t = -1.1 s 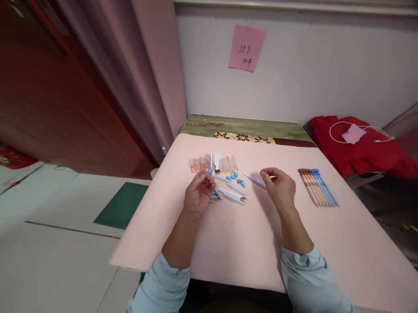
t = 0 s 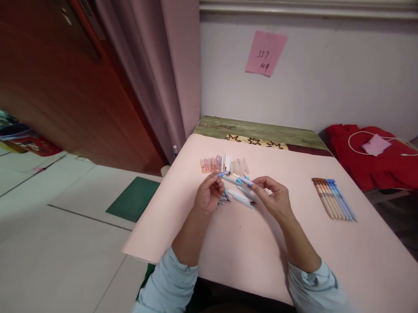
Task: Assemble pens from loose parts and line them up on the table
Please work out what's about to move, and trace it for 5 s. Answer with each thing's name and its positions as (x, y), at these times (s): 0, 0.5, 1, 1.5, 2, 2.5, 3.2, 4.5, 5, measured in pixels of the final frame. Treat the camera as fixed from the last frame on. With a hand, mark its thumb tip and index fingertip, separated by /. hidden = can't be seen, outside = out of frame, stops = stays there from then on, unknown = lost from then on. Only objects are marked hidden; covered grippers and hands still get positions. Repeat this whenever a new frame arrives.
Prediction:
periwinkle blue pen barrel: (248, 183) (244, 183) (241, 185) (238, 184) (235, 184) (235, 185) (236, 188) (256, 177) (272, 175)
short periwinkle blue pen section: (222, 175) (225, 177) (219, 176) (218, 174) (216, 174) (218, 174) (219, 173) (248, 162) (271, 160)
left hand: (219, 177)/(218, 174) (223, 179)/(222, 176) (221, 173)/(220, 178) (226, 175)/(225, 177) (225, 174)/(224, 176) (226, 175)/(225, 176) (228, 176)/(227, 177) (213, 171)/(213, 171) (215, 175)/(214, 174)
right hand: (254, 186)/(253, 185) (253, 188)/(252, 187) (247, 189)/(247, 186) (244, 189)/(246, 189) (240, 190)/(241, 186) (244, 187)/(241, 202) (236, 193)/(240, 195) (257, 180)/(254, 181) (272, 175)/(268, 177)

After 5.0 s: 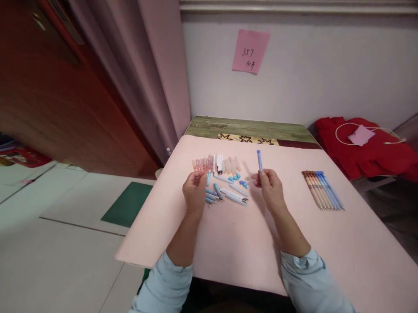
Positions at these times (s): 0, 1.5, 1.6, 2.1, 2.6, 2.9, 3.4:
periwinkle blue pen barrel: (261, 171) (231, 183) (232, 183) (232, 185) (232, 186) (230, 186) (263, 182)
short periwinkle blue pen section: (259, 156) (221, 179) (223, 179) (223, 180) (222, 181) (221, 181) (255, 168)
small round blue pen topper: (242, 183) (211, 173) (212, 174) (217, 177) (217, 178) (217, 177) (249, 159)
left hand: (206, 176)/(204, 174) (212, 174)/(212, 174) (210, 174)/(210, 173) (214, 175)/(212, 175) (215, 176)/(212, 177) (213, 175)/(210, 176) (189, 172)/(198, 173)
right hand: (261, 172)/(258, 173) (235, 185)/(234, 189) (235, 183)/(235, 188) (234, 185)/(235, 188) (233, 187)/(234, 189) (232, 187)/(232, 185) (260, 185)/(260, 181)

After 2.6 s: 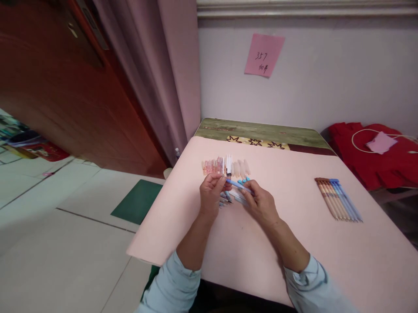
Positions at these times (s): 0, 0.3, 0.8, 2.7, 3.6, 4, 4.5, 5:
periwinkle blue pen barrel: (245, 189) (244, 189) (274, 185) hidden (352, 203) (355, 204) (360, 206) (360, 206)
short periwinkle blue pen section: (234, 183) (233, 183) (269, 172) hidden (346, 187) (351, 188) stops
small round blue pen topper: (227, 180) (227, 179) (260, 163) hidden (342, 177) (345, 180) stops
left hand: (226, 177)/(223, 179) (225, 177)/(221, 177) (201, 173)/(209, 174) (204, 171)/(209, 173) (206, 171)/(211, 173) (204, 172)/(210, 174) (202, 173)/(208, 176) (202, 174)/(204, 174)
right hand: (244, 190)/(244, 192) (243, 190)/(242, 188) (273, 189)/(271, 186) unknown

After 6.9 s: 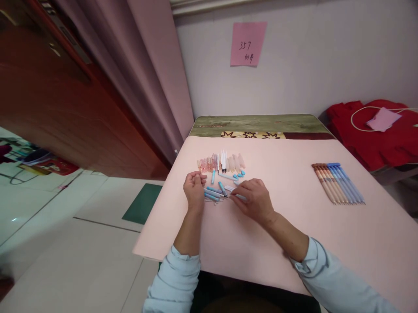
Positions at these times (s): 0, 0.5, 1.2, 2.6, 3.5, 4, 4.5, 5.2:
pale aqua pen barrel: hidden hidden (240, 185) (205, 174) (212, 175) (215, 176) (232, 197) (236, 204)
white ink refill: hidden hidden hidden (234, 188) (235, 183) (240, 184) (253, 176) (251, 177)
left hand: (199, 174)/(200, 174) (203, 174)/(205, 175) (201, 173)/(203, 173) (199, 168)/(201, 172) (212, 171)/(211, 174) (215, 172)/(216, 174) (235, 189)/(242, 190) (243, 198)/(248, 201)
right hand: (233, 193)/(235, 194) (230, 194)/(233, 196) (247, 188)/(247, 191) (245, 191)/(244, 193) (247, 189)/(248, 191) (245, 188)/(247, 190) (252, 176)/(251, 179) (249, 180)/(245, 181)

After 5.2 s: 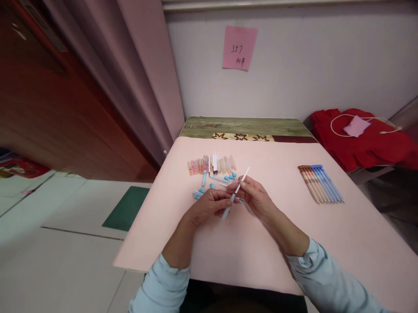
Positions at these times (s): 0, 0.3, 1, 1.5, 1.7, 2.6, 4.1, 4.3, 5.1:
pale aqua pen barrel: (228, 208) (228, 207) (226, 190) (258, 176) (256, 180) (250, 179) (251, 180) (250, 180) (254, 184)
white ink refill: (242, 180) (239, 182) (215, 181) hidden hidden hidden hidden hidden hidden
short aqua pen section: (214, 190) (214, 190) (214, 190) (214, 190) (214, 190) (214, 190) (189, 174) (183, 176) (187, 176)
left hand: (234, 202)/(239, 204) (234, 202)/(240, 203) (225, 188)/(225, 185) (179, 171)/(187, 173) (178, 173)/(183, 175) (189, 175)/(190, 175) (195, 176)/(186, 171) (189, 179)/(180, 173) (184, 174)/(184, 172)
right hand: (241, 182)/(237, 184) (237, 188)/(230, 184) (231, 193)/(232, 193) (262, 180)/(265, 181) (262, 182)/(264, 184) (254, 179)/(253, 180) (249, 182)/(249, 185) (249, 182)/(249, 184) (204, 205)/(203, 206)

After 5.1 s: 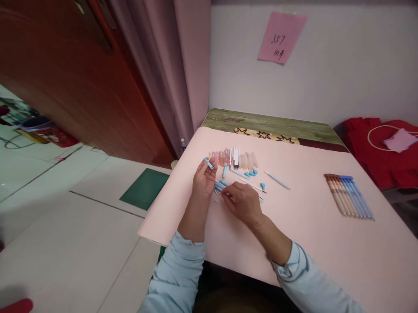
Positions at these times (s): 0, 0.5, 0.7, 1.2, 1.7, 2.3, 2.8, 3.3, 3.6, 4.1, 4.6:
short aqua pen section: (210, 164) (214, 165) (214, 165) (229, 168) (230, 168) (233, 169) (235, 170) (216, 164) (219, 165) stops
tiny metal pen spring: hidden hidden (225, 192) (245, 170) (249, 171) (245, 172) (242, 174) hidden hidden hidden hidden
left hand: (208, 162)/(207, 160) (211, 162)/(211, 161) (213, 162)/(212, 161) (231, 168)/(229, 166) (233, 168)/(229, 167) (234, 168)/(231, 168) (230, 167)/(229, 168) (214, 161)/(216, 162) (217, 161)/(218, 159) (213, 162)/(215, 160) (217, 163)/(218, 163)
right hand: (225, 194)/(224, 195) (218, 199)/(220, 205) (227, 192)/(227, 193) (251, 173)/(249, 169) (255, 171)/(255, 169) (250, 174)/(250, 171) (246, 176)/(248, 172) (243, 187)/(241, 188) (239, 190)/(237, 191) (239, 188)/(238, 189) (239, 188)/(240, 191)

